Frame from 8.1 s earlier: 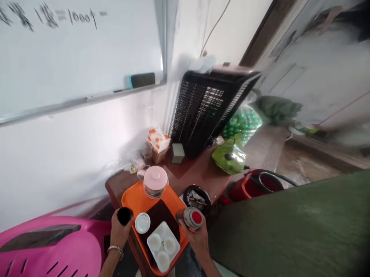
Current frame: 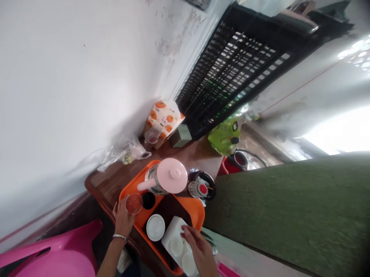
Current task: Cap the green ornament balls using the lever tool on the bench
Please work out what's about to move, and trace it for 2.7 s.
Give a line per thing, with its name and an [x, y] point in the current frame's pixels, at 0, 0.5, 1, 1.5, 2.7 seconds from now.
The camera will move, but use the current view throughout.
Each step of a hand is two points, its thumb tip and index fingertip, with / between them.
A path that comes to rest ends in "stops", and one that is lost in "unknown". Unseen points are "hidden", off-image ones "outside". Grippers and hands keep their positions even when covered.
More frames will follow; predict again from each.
clear plastic cup: [134, 204] [133, 205] [132, 205] [132, 207] [122, 222]
left hand: [134, 208]/[130, 197] [140, 213]/[120, 198] [141, 217]/[116, 208] [138, 210]/[124, 202] [126, 223]/[121, 210]

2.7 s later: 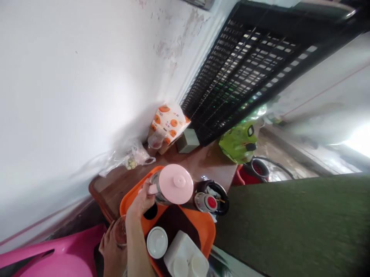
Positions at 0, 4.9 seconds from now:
clear plastic cup: [121, 231] outside
left hand: [125, 232]/[121, 218] outside/[173, 273]

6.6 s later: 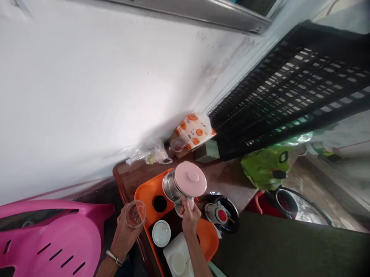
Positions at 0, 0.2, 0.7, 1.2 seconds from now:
clear plastic cup: [135, 215] [138, 212] [145, 204] [147, 203]
left hand: [142, 217]/[137, 203] [143, 216]/[139, 204] [148, 209]/[142, 198] [152, 206]/[143, 195]
right hand: [183, 194]/[184, 207] [183, 197]/[182, 208] [207, 236]/[207, 230] [205, 216]/[228, 209]

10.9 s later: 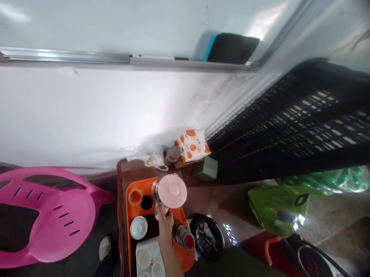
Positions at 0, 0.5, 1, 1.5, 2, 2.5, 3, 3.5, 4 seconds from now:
glass kettle with pink lid: hidden hidden [169, 187] [157, 194] [152, 197] [151, 198] [148, 198] stops

